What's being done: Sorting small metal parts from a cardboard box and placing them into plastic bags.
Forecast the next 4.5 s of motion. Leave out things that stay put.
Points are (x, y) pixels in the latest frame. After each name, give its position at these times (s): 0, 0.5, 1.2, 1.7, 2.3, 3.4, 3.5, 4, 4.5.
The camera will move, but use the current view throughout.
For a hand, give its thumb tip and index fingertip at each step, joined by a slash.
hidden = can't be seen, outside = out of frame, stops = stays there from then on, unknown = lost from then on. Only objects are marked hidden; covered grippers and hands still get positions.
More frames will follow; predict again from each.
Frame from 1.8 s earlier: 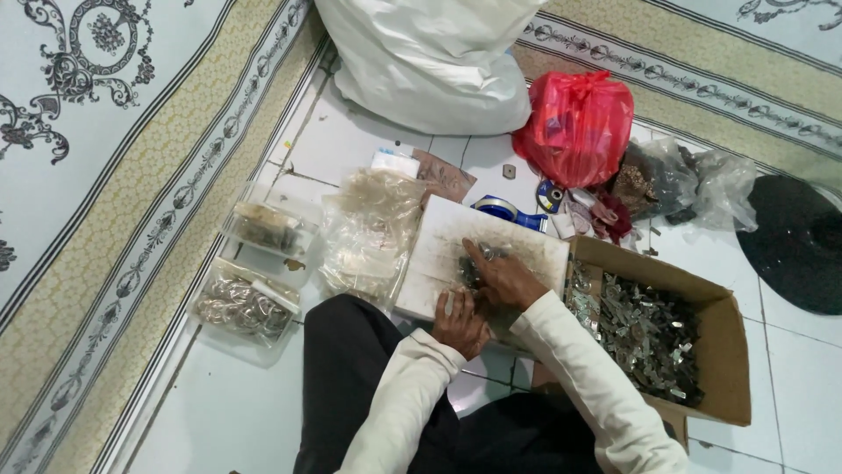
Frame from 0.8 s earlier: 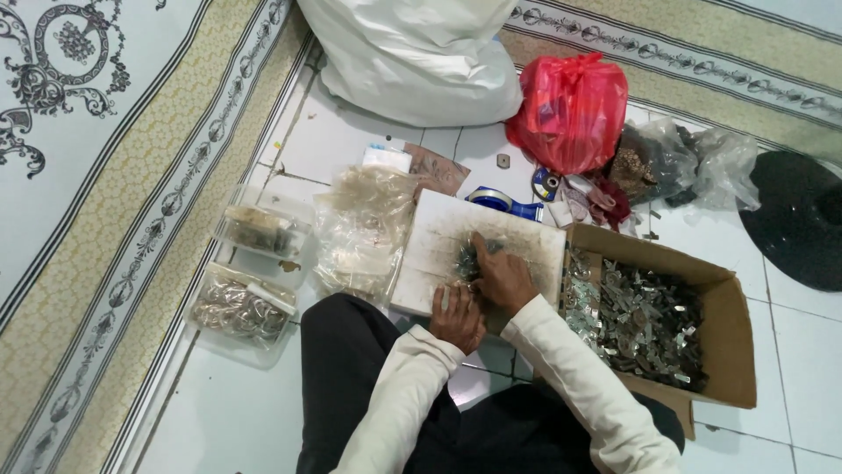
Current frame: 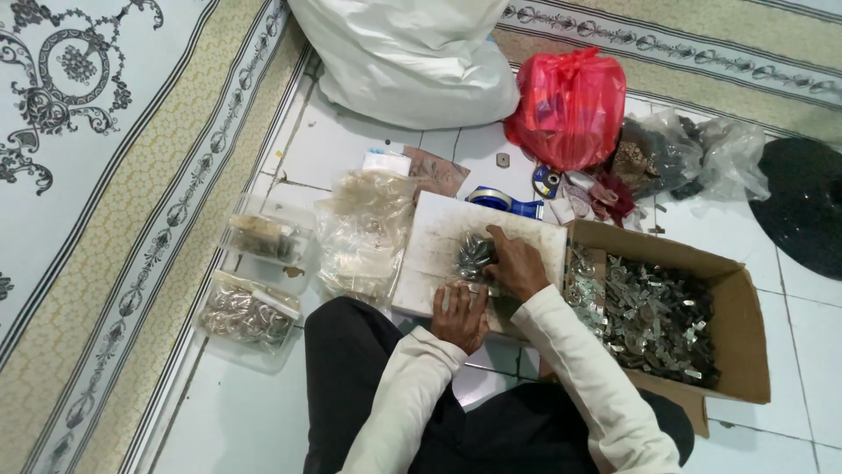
small clear bag of dark metal parts: (475, 258) (478, 258) (480, 258) (483, 260) (491, 299) (388, 324) (379, 324) (328, 273) (306, 229)
left hand: (484, 315)/(484, 286) (483, 313)/(488, 284) (480, 307)/(475, 281) (481, 249)/(472, 238) (486, 293)/(466, 278) (370, 325)/(369, 314) (361, 326)/(360, 315) (321, 280)/(310, 277) (306, 241)/(294, 237)
right hand: (489, 270)/(489, 231) (528, 302)/(529, 296) (512, 310)/(515, 303) (513, 310)/(517, 299) (520, 312)/(525, 297) (408, 327)/(411, 323) (400, 325)/(401, 322) (336, 269)/(346, 264) (295, 222)/(308, 217)

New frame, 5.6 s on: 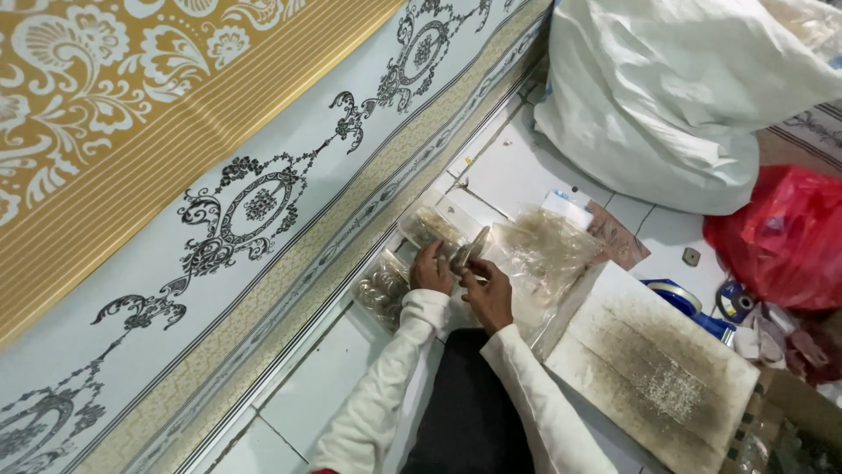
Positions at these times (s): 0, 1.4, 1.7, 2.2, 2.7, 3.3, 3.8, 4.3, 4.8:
left hand: (440, 256)/(441, 239) (563, 405)/(552, 400) (557, 405)/(551, 398) (617, 448)/(639, 449) outside outside outside outside outside
right hand: (461, 267)/(469, 260) (595, 462)/(585, 469) (589, 463)/(589, 456) outside/(629, 463) outside outside outside outside outside

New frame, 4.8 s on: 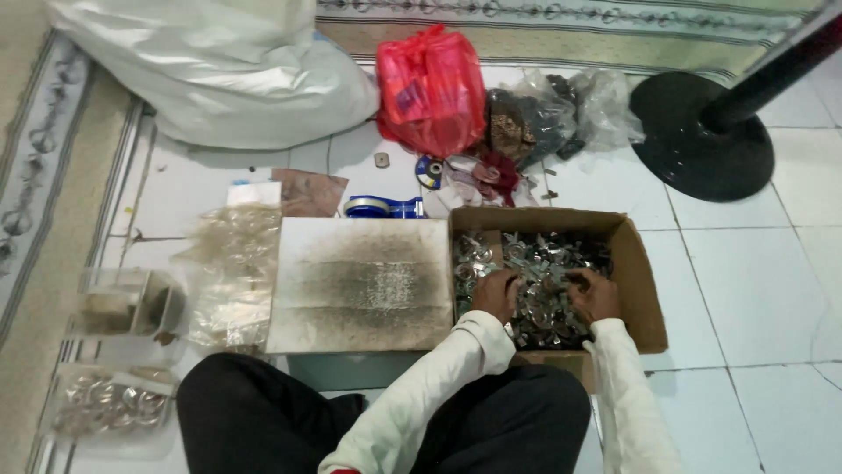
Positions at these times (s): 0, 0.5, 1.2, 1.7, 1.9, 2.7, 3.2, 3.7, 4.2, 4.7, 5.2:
small black cylindrical part: hidden (336, 282) (354, 278) (345, 277) (342, 276) (328, 274) stops
small black cylindrical part: hidden (439, 280) (391, 279) (354, 281) (355, 283) (347, 278) stops
small black cylindrical part: hidden hidden hidden hidden hidden hidden hidden hidden (366, 275) (348, 276) (363, 276)
left hand: (518, 279)/(518, 281) (336, 287)/(336, 272) (355, 283)/(354, 267) (339, 283)/(337, 269) (338, 277)/(335, 266) (557, 291)/(557, 284) (564, 282)/(563, 279) (505, 260)/(513, 245) (332, 274)/(322, 263) (329, 284)/(319, 269) (449, 260)/(451, 249)
right hand: (572, 285)/(569, 271) (436, 290)/(430, 280) (382, 291)/(384, 283) (348, 287)/(348, 275) (353, 291)/(350, 269) (579, 275)/(575, 268) (578, 278)/(570, 272) (546, 254)/(546, 242) (367, 284)/(364, 266) (343, 287)/(342, 264) (540, 249)/(540, 237)

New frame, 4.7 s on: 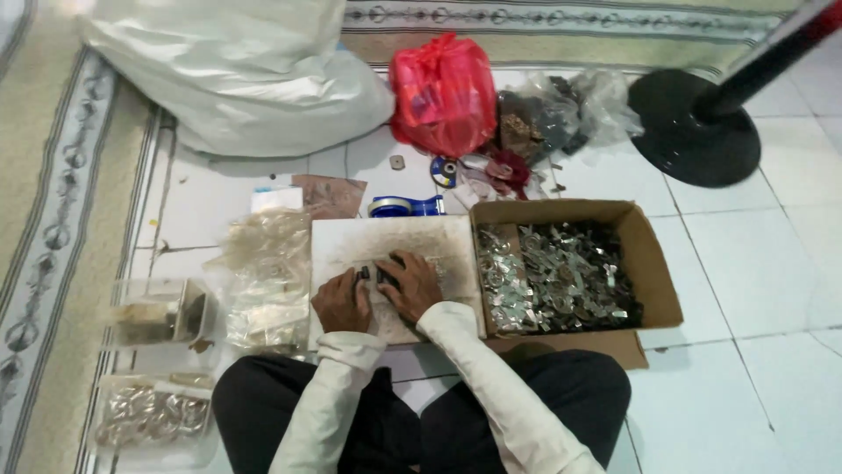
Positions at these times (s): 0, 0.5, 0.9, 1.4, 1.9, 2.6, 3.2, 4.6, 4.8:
small black cylindrical part: hidden hidden hidden hidden hidden (438, 268) (393, 273) stops
left hand: (363, 283)/(352, 270) (480, 254)/(482, 243) (576, 263)/(576, 253) (577, 261)/(575, 256) (586, 252)/(582, 246) (387, 276)/(381, 267) (382, 283)/(373, 270) (596, 285)/(595, 286) (604, 272)/(600, 275)
right hand: (379, 285)/(376, 263) (562, 240)/(562, 228) (606, 265)/(599, 254) (602, 266)/(594, 255) (616, 244)/(614, 236) (434, 278)/(430, 260) (393, 287)/(388, 263) (609, 287)/(604, 281) (608, 272)/(608, 265)

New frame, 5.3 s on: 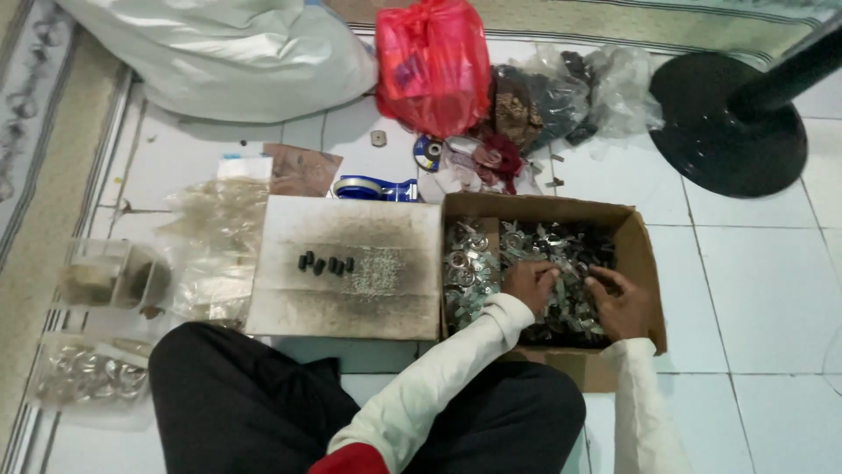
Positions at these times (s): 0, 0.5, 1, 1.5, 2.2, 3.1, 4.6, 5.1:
small black cylindrical part: hidden (341, 264) (332, 271) (323, 278) stops
small black cylindrical part: hidden (382, 269) (342, 280) stops
left hand: (553, 267)/(560, 264) (343, 266)/(344, 263) (335, 279)/(334, 276) (470, 293)/(469, 290) (598, 285)/(595, 283) (580, 285)/(580, 279) (356, 283)/(353, 260) (517, 281)/(524, 256)
right hand: (590, 278)/(594, 268) (388, 271)/(381, 263) (348, 281)/(342, 275) (572, 263)/(570, 256) (608, 310)/(606, 313) (616, 317)/(616, 316) (381, 275)/(375, 258) (599, 264)/(602, 254)

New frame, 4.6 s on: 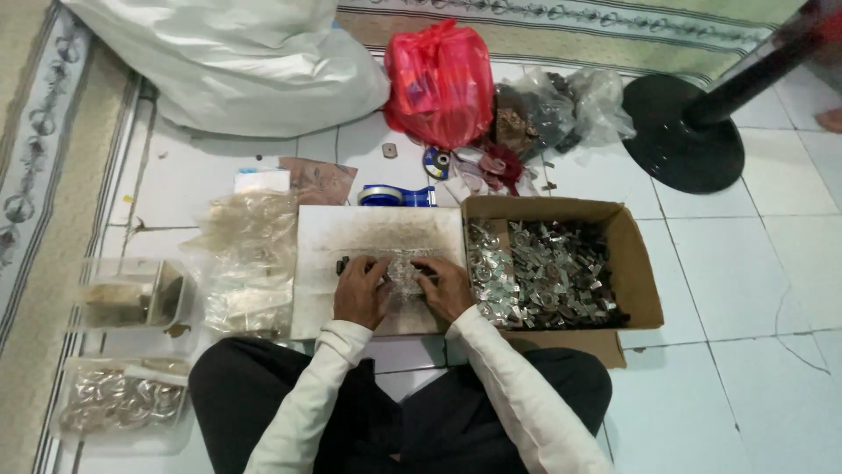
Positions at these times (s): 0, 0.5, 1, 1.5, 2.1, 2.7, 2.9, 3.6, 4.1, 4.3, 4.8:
left hand: (391, 284)/(389, 262) (529, 275)/(535, 251) (544, 251)/(549, 240) (559, 240)/(558, 236) (493, 253)/(500, 239) (365, 254)/(364, 244) (368, 257)/(366, 248) (476, 239)/(479, 232) (560, 257)/(562, 251) (565, 262)/(571, 252) (575, 258)/(572, 257)
right hand: (416, 274)/(410, 258) (598, 255)/(599, 246) (593, 246)/(595, 245) (597, 241)/(599, 239) (537, 247)/(541, 233) (382, 248)/(381, 238) (375, 258)/(373, 244) (563, 231)/(563, 223) (598, 248)/(598, 238) (591, 249)/(591, 242) (595, 256)/(595, 256)

